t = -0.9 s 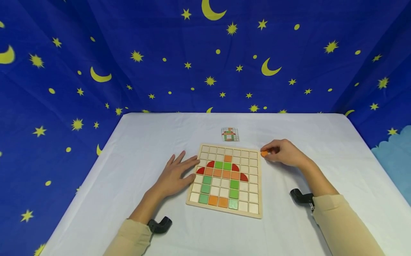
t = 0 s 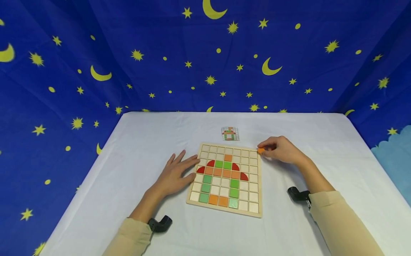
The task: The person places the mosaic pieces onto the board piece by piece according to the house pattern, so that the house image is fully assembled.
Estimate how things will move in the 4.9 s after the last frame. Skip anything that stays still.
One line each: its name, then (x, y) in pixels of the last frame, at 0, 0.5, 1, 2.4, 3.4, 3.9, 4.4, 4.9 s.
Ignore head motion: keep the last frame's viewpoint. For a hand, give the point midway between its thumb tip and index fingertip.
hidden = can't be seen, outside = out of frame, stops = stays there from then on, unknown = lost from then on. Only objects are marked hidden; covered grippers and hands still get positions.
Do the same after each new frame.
round orange mosaic piece: (261, 151) (258, 150) (254, 149) (236, 148) (230, 150) stops
right hand: (259, 151) (256, 150) (252, 149) (233, 149) (227, 151) (228, 148) (237, 147) (245, 146)

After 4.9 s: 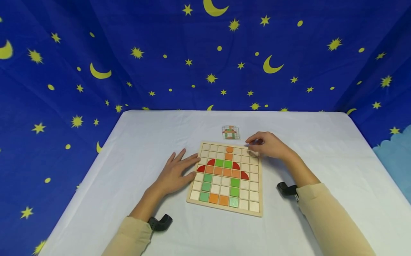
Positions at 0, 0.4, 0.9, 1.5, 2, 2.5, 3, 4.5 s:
round orange mosaic piece: (274, 147) (274, 147) (274, 147) (274, 146) (272, 147) (265, 148) (255, 149) hidden
right hand: (246, 145) (255, 145) (266, 146) (272, 147) (269, 148) (263, 149) (253, 150) unknown

